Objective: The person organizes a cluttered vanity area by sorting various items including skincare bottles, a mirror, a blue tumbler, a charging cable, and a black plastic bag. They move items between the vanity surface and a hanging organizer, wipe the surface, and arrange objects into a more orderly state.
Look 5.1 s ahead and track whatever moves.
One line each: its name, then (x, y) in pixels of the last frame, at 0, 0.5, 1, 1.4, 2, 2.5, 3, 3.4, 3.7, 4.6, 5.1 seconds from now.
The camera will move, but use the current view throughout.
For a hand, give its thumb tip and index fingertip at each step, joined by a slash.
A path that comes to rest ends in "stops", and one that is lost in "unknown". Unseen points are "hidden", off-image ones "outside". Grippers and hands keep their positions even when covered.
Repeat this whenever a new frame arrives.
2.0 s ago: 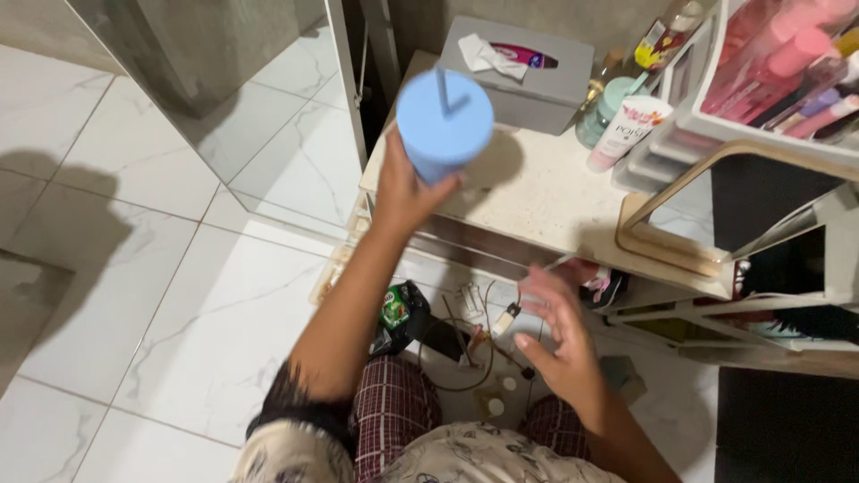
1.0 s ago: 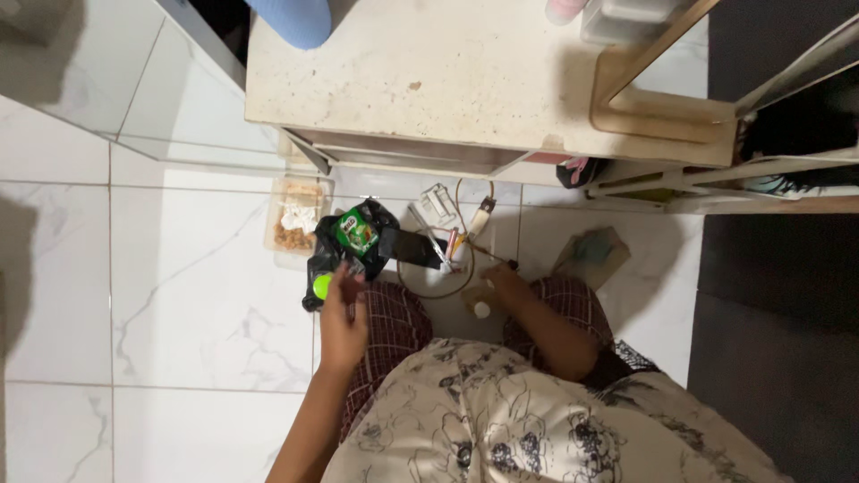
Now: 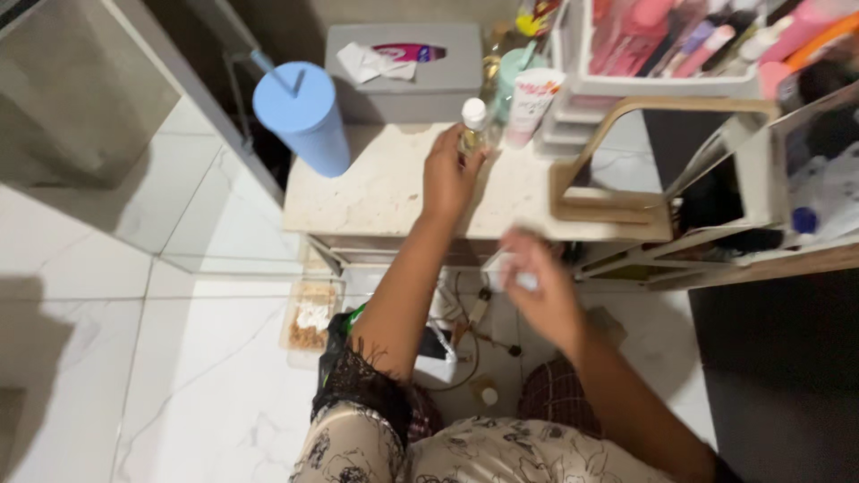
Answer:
clear bottle with white cap: (472, 131) (487, 109) (493, 119) (556, 186) outside outside outside outside outside hidden hidden
clear plastic pack of cotton pads: hidden hidden hidden hidden outside outside (650, 369) (580, 345) (585, 336) (637, 360) (628, 362)
left hand: (486, 154)/(467, 126) (483, 143)/(468, 116) (489, 150)/(473, 123) (533, 220)/(524, 190) (636, 293)/(660, 251) (781, 387)/(789, 303) (650, 396)/(631, 326) (590, 382)/(566, 321) (597, 369)/(573, 309) (637, 391)/(618, 327) (629, 390)/(604, 326)
right hand: (504, 281)/(509, 243) (523, 369)/(517, 359) (518, 359)/(512, 347) (533, 238)/(551, 195) outside outside outside (839, 99)/outside outside (745, 132)/(748, 118) outside

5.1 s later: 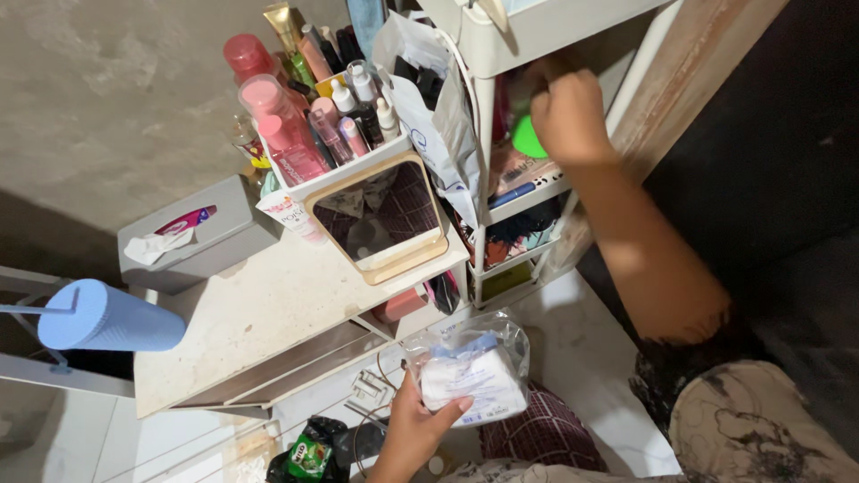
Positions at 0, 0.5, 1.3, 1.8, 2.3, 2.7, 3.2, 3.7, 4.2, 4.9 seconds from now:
clear plastic pack of cotton pads: (470, 372) (464, 373) (464, 382) (452, 385) (454, 380) (453, 379) (447, 343) (427, 337) (571, 113) hidden
left hand: (467, 400)/(438, 352) (459, 403)/(435, 355) (462, 410)/(437, 362) (447, 410)/(422, 369) (452, 408)/(429, 363) (451, 409)/(430, 363) (440, 372)/(397, 335) (400, 384)/(363, 329) (398, 418)/(386, 384) (360, 451)/(356, 436)
right hand: (544, 96)/(547, 101) (504, 68)/(502, 38) (563, 70)/(568, 40) (506, 5)/outside (481, 70)/(483, 42) (481, 35)/(483, 14) (501, 362)/(481, 306) (450, 354)/(450, 317) (555, 149)/(627, 111) (446, 412)/(436, 399)

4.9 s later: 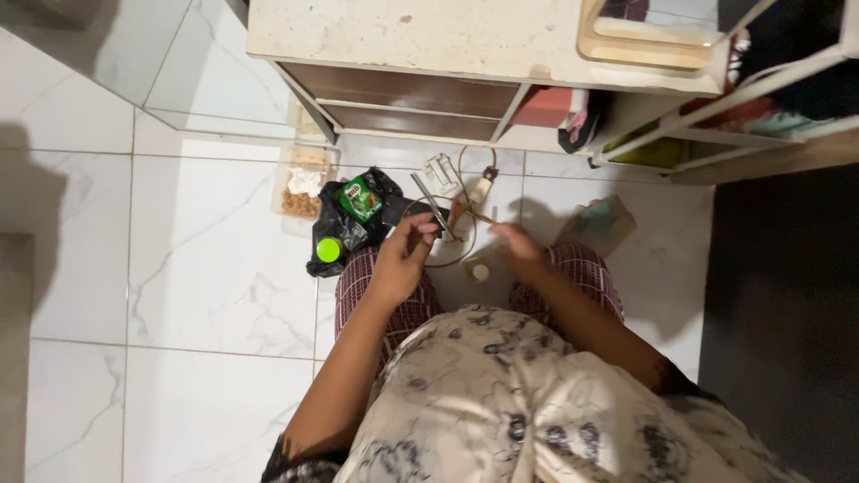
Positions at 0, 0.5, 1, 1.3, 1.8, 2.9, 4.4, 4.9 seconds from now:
yellow oil bottle with white cap: (476, 268) hidden hidden hidden hidden (488, 244) hidden hidden
left hand: (430, 237)/(429, 220) (377, 256)/(377, 240) (500, 48)/(501, 7) outside outside (336, 275)/(328, 238) (429, 163)/(427, 125) (400, 201)/(401, 173)
right hand: (498, 245)/(495, 227) (450, 216)/(452, 209) outside unknown

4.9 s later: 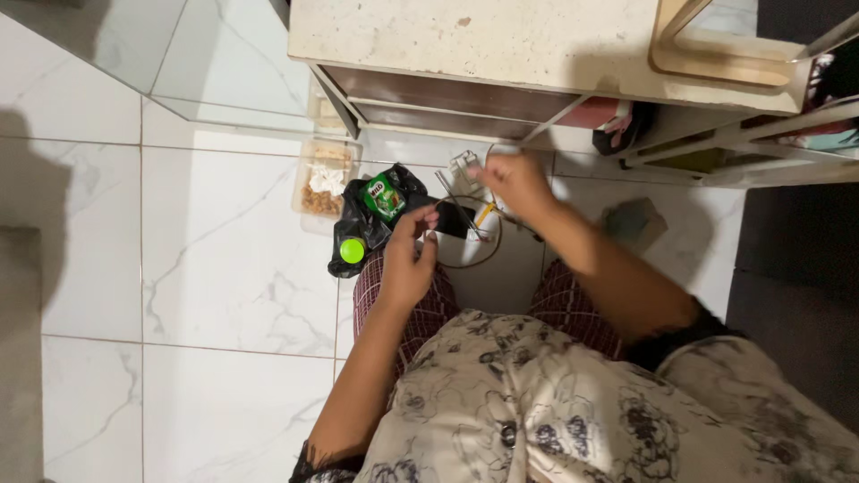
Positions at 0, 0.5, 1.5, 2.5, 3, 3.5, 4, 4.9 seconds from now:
small white and red sachet: (479, 237) (467, 237) (540, 1) hidden hidden outside stops
yellow charging cable with plug: (481, 221) (481, 221) (481, 221) (481, 221) (481, 221) (482, 224) (469, 224) (557, 178)
left hand: (431, 235)/(432, 209) (373, 277)/(375, 257) (414, 247)/(419, 229) (373, 258)/(378, 245) (392, 258)/(398, 242) (423, 247)/(427, 234) (491, 267)/(502, 269) (563, 155)/(570, 54)
right hand: (474, 174)/(493, 185) (487, 260)/(481, 251) (557, 45)/(547, 19) (423, 13)/(428, 8) (502, 244)/(506, 220) (506, 234)/(505, 226) (490, 251)/(478, 240) (726, 296)/(716, 272)

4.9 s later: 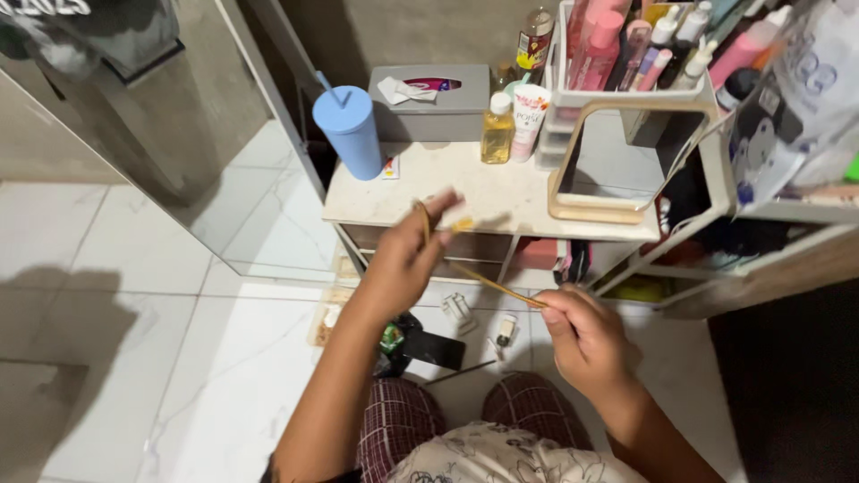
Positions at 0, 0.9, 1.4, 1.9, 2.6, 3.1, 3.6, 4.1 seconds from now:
yellow charging cable with plug: (463, 262) (345, 90) (292, 45) (319, 105) (312, 136) (332, 132) (313, 133) (340, 182)
left hand: (443, 234)/(444, 199) (380, 79)/(402, 44) (302, 25)/outside (284, 34)/(364, 33) (299, 84)/(378, 86) (379, 145)/(399, 166) (346, 119)/(387, 124) (376, 190)/(402, 194)
right hand: (542, 306)/(538, 296) (472, 149)/(454, 139) (399, 188)/(383, 182) (404, 147)/(394, 150) (391, 136)/(381, 139) (392, 192)/(374, 159) (403, 138)/(386, 117) (395, 217)/(378, 202)

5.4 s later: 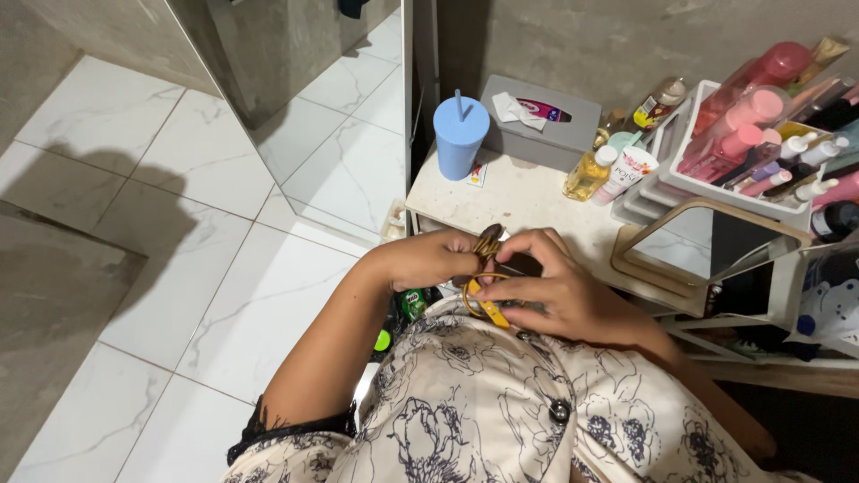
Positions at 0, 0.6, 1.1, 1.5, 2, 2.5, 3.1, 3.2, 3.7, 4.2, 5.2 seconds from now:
yellow charging cable with plug: (486, 268) (494, 273) (510, 265) (513, 261) (524, 269) (546, 263) (544, 260) (540, 259) (529, 255) (531, 261) (513, 255)
left hand: (484, 272)/(493, 282) (484, 288)/(494, 270) (494, 263)/(488, 254) (510, 289)/(503, 260) (515, 274)/(504, 258) (541, 282)/(528, 270) (541, 265)/(544, 245) (537, 261)/(537, 245) (527, 252)/(528, 236) (532, 256)/(526, 229) (511, 256)/(505, 245)
right hand: (504, 313)/(488, 295) (502, 257)/(506, 251) (533, 267)/(535, 260) (524, 269)/(530, 260) (532, 264)/(530, 262) (543, 242)/(544, 243) (546, 235)/(552, 227) (547, 239)/(544, 232) (537, 246)/(543, 221) (539, 233)/(552, 228) (524, 253)/(515, 238)

